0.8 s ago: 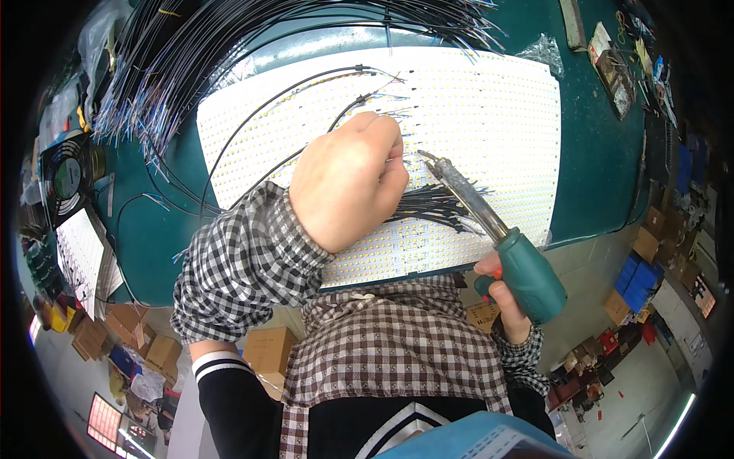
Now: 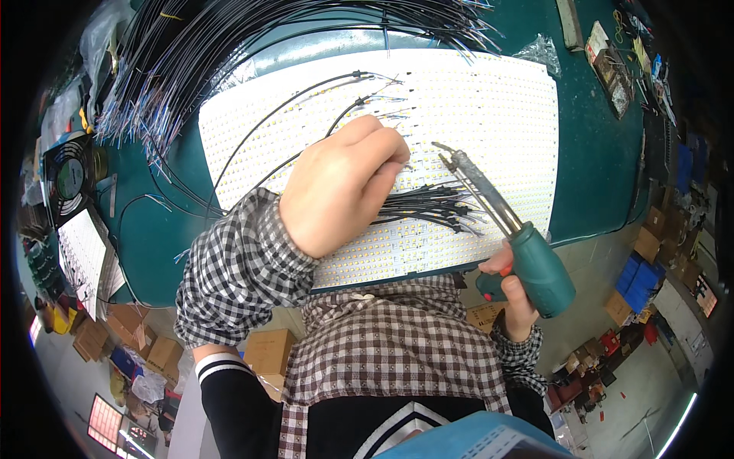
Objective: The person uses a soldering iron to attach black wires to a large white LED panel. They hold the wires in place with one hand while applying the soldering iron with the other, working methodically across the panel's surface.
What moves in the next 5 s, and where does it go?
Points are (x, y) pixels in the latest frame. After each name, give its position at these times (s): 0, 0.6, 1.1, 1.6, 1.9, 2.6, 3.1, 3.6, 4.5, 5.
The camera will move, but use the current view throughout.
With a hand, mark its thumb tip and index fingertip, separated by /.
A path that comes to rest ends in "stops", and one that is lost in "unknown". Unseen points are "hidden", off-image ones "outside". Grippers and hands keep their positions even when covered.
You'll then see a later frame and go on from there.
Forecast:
green soldering gun: (520, 239) (529, 237) (519, 239) (512, 240) (508, 241) (504, 240) (510, 240) (511, 241) (505, 239) (505, 239)
black wire with blue and white leads: (403, 165) (389, 155) stops
left hand: (394, 166)/(394, 161) (392, 156)/(388, 150) (394, 157)/(388, 150) (396, 158)/(388, 149) (393, 155)/(388, 145) (392, 156)/(388, 146) stops
right hand: (493, 281)/(499, 244) (511, 281)/(503, 236) (503, 282)/(497, 248) (481, 283)/(491, 254) (478, 283)/(486, 260) (472, 282)/(482, 264) (476, 283)/(484, 264) (477, 283)/(487, 257) (472, 282)/(478, 266) (472, 282)/(480, 265)

